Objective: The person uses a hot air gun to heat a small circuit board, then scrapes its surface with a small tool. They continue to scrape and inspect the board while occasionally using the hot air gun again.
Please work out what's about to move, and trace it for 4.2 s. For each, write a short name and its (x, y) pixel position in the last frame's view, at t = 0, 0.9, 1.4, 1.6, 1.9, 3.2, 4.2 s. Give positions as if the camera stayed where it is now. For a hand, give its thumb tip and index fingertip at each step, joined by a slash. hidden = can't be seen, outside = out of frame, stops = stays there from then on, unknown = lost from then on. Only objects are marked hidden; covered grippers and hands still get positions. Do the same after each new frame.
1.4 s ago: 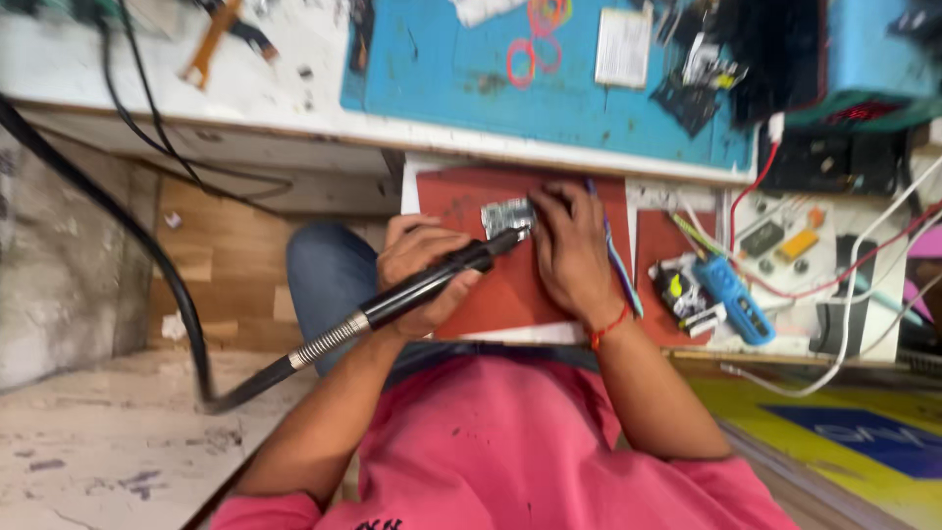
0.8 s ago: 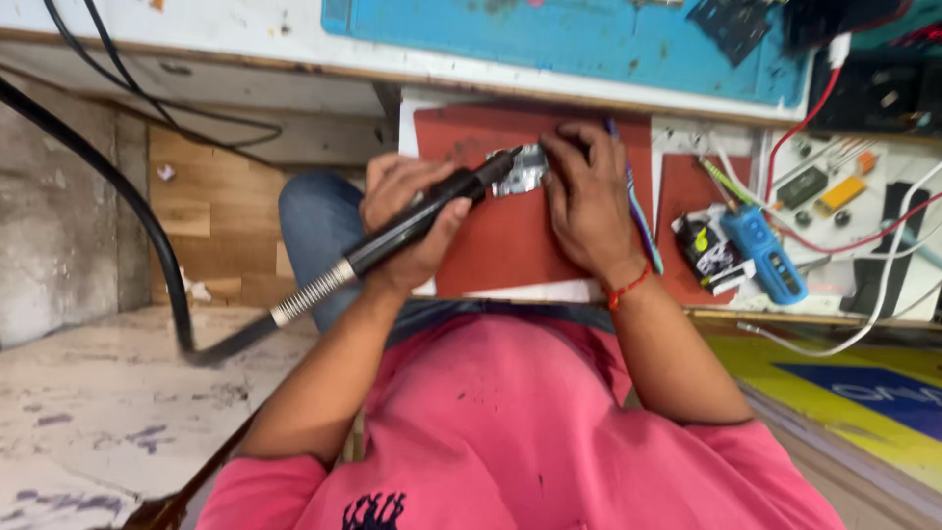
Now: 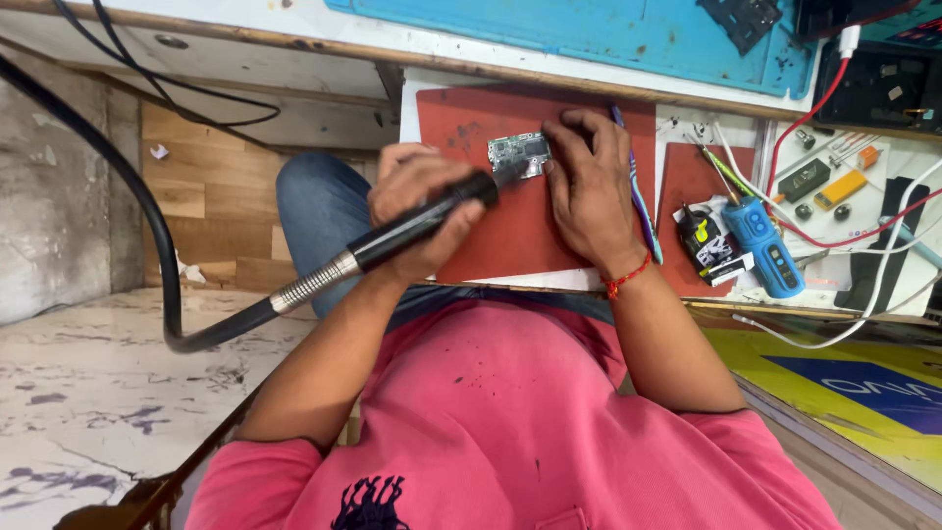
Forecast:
black hot air gun: (422, 219) (408, 224) (403, 229) (414, 234) (408, 224) (412, 231) (420, 228)
left hand: (480, 206)/(459, 168) (471, 205)/(455, 177) (461, 210)/(444, 183) (465, 212)/(447, 181) (461, 202)/(444, 172) (472, 221)/(455, 188) (480, 221)/(459, 179)
right hand: (547, 163)/(545, 125) (548, 158)/(547, 118) (529, 182)/(536, 123) (532, 180)/(541, 122) (546, 170)/(553, 119) stops

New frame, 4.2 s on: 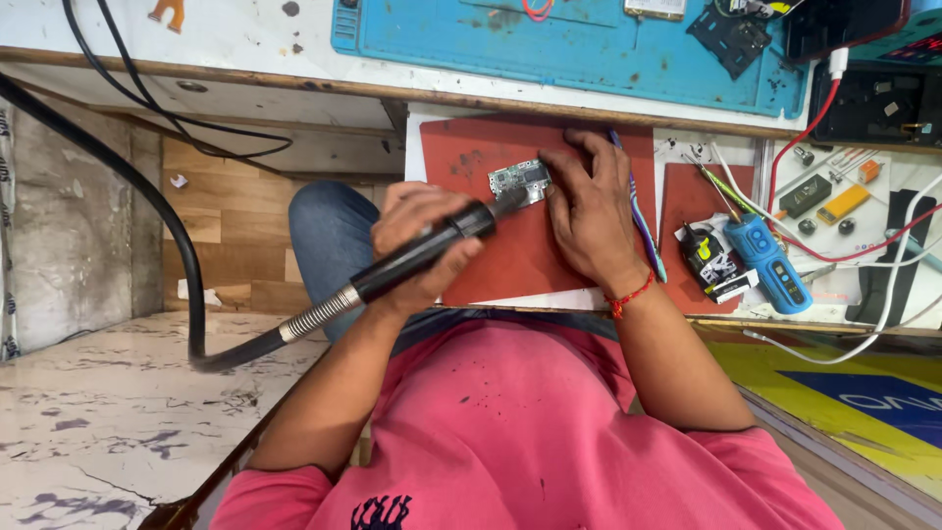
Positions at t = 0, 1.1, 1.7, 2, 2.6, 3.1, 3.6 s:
black hot air gun: (424, 250) (421, 222) outside outside outside outside hidden
small green circuit board: (520, 183) (468, 166) (477, 192) (482, 197) (487, 192) (490, 200) (501, 239)
left hand: (481, 243)/(460, 202) (353, 239)/(375, 220) outside outside (43, 4)/outside outside (281, 138)/(315, 139)
right hand: (550, 187)/(542, 146) (503, 196)/(498, 145) (496, 212)/(505, 166) (496, 209)/(505, 167) (497, 206)/(502, 162) (500, 210)/(506, 166) (531, 249)/(540, 222)

